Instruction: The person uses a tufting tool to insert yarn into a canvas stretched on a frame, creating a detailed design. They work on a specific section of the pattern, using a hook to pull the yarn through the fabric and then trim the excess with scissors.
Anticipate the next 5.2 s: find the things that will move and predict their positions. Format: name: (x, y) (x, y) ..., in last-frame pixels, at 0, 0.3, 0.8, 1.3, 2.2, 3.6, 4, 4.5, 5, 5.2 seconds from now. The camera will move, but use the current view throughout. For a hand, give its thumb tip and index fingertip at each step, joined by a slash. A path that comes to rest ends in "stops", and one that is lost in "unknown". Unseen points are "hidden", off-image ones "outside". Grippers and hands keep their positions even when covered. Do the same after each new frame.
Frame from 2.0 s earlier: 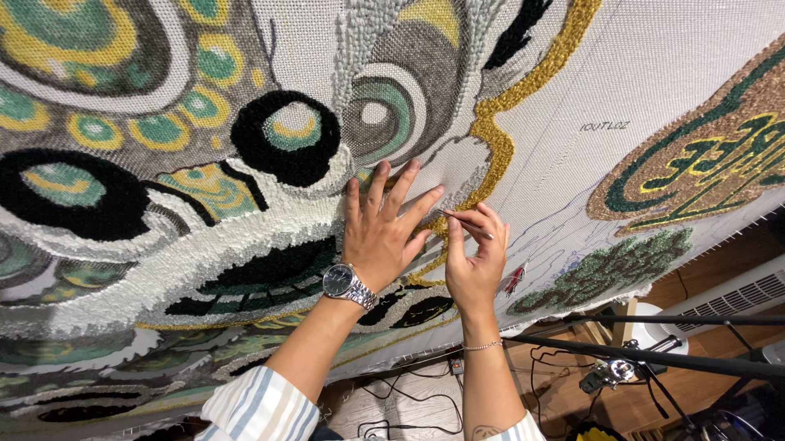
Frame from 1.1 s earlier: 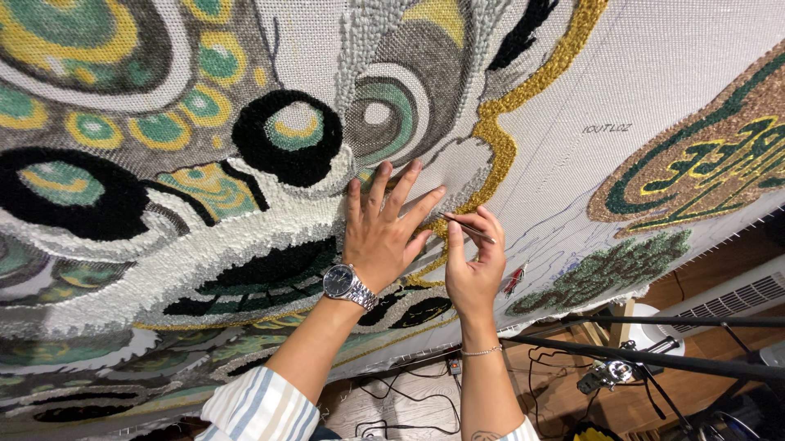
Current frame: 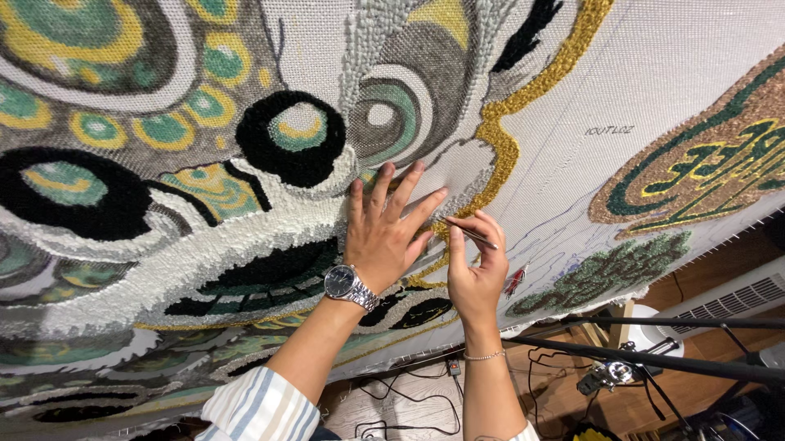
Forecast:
metal tweezers: (470, 232) (469, 229) (478, 231) (505, 234) (476, 230) (494, 225) (473, 229) (480, 227) (499, 230) (485, 229)
right hand: (454, 231)/(455, 224) (453, 226)/(451, 219) (463, 227)/(469, 220) (497, 231)/(501, 225) (461, 227)/(465, 219) (478, 222)/(483, 216) (458, 227)/(461, 219) (466, 225)/(470, 220) (492, 230)/(495, 222) (467, 228)/(469, 219)

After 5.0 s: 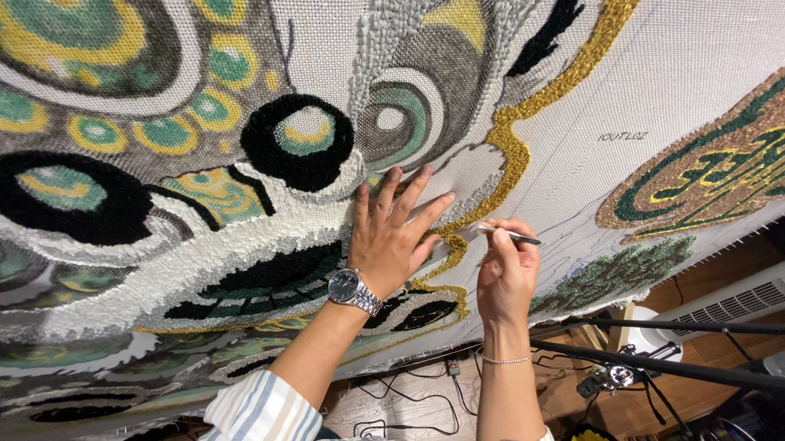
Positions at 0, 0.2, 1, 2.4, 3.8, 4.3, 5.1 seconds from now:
metal tweezers: (508, 234) (493, 233) (485, 232) (489, 234) (497, 233) (477, 233) (484, 235)
right hand: (500, 234)/(503, 226) (474, 231)/(477, 222) (470, 230)/(473, 223) (474, 232)/(479, 225) (479, 230)/(485, 223) (462, 231)/(462, 224) (468, 234)/(468, 226)

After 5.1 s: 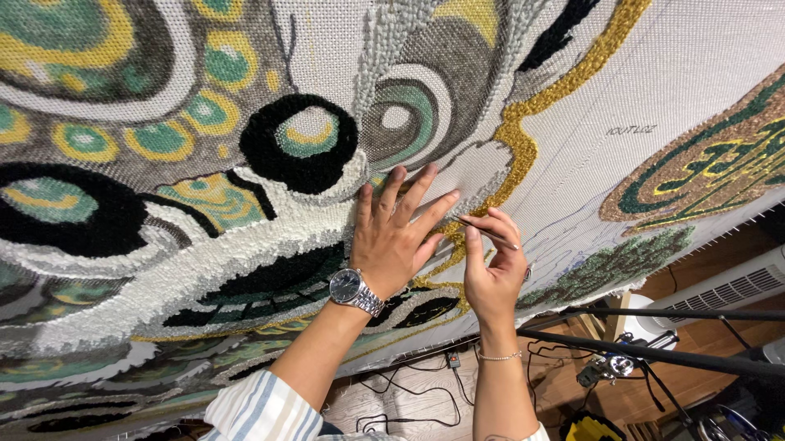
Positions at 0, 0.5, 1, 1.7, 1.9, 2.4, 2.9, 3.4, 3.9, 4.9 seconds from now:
metal tweezers: (487, 233) (492, 228) (515, 232) (497, 235) (494, 234) (484, 229) (508, 230) (491, 228) (500, 230) (493, 228)
left hand: (440, 236)/(459, 195) (440, 237)/(460, 196) (440, 238)/(459, 196) (455, 235)/(466, 194) stops
right hand: (470, 231)/(471, 223) (475, 226)/(479, 220) (505, 230)/(508, 222) (479, 231)/(482, 221) (476, 231)/(477, 222) (470, 228)/(472, 218) (494, 228)/(498, 222) (474, 227)/(475, 216) (485, 230)/(491, 221) (472, 224)/(477, 219)

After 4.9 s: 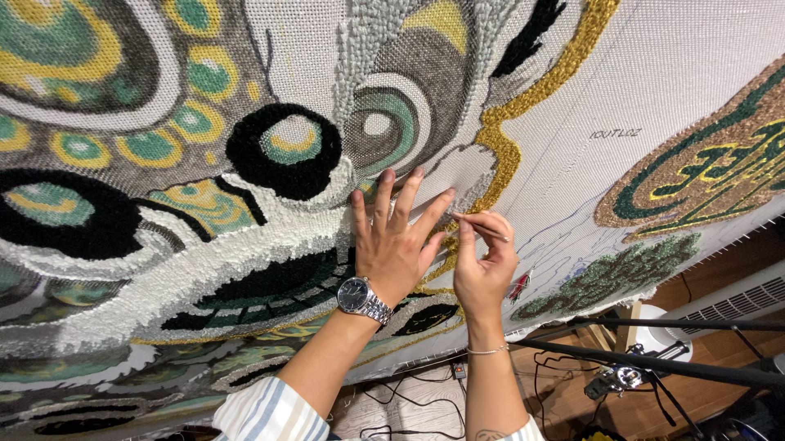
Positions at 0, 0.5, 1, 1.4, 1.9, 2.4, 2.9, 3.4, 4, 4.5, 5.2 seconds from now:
metal tweezers: (481, 228) (492, 228) (485, 225) (498, 228) (483, 226) (483, 228) (490, 228) (480, 229) (508, 230) (480, 231) (500, 230)
right hand: (461, 225)/(466, 220) (475, 228)/(485, 217) (467, 223)/(473, 217) (482, 227)/(488, 218) (466, 223)/(471, 219) (468, 227)/(474, 222) (473, 226)/(478, 219) (464, 227)/(468, 221) (500, 230)/(506, 223) (463, 229)/(464, 221) (484, 230)/(493, 222)

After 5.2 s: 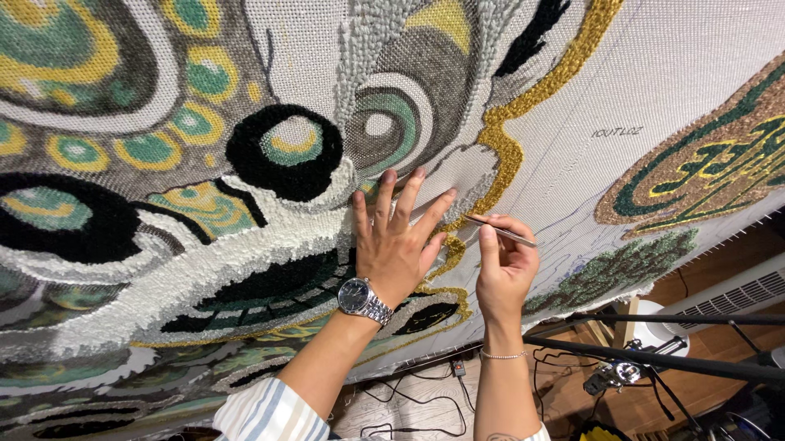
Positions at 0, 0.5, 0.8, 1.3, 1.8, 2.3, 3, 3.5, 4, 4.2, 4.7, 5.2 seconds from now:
metal tweezers: (500, 230) (493, 232) (494, 232) (483, 228) (496, 228) (508, 229) (514, 225) (487, 227) (505, 229) (511, 227) (492, 228) (510, 229)
right hand: (485, 230)/(493, 222) (474, 229)/(479, 221) (475, 229)/(481, 218) (464, 225)/(467, 217) (478, 227)/(484, 219) (496, 227)/(504, 219) (504, 224)/(511, 218) (468, 226)/(471, 218) (486, 227)/(492, 220) (497, 225)/(505, 219) (473, 224)/(474, 219) (498, 229)/(505, 220)

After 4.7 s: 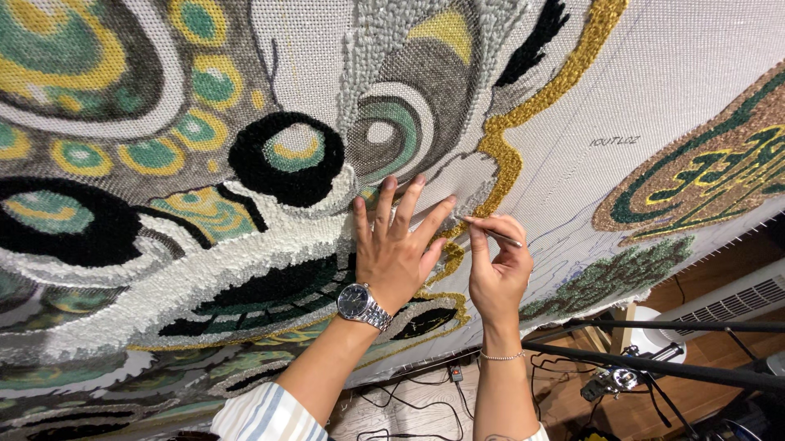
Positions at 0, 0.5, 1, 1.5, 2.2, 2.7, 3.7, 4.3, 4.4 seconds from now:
metal tweezers: (492, 233) (510, 234) (514, 238) (512, 232) (510, 226) (503, 226) (503, 221) stops
left hand: (440, 242)/(453, 202) (443, 242)/(453, 202) (442, 241)/(452, 202) (444, 243)/(450, 206) (458, 228)/(472, 182) stops
right hand: (473, 228)/(474, 223) (498, 234)/(505, 225) (501, 236)/(508, 228) (492, 230)/(500, 218) (490, 223)/(496, 213) (484, 223)/(486, 214) (484, 217)/(489, 208) stops

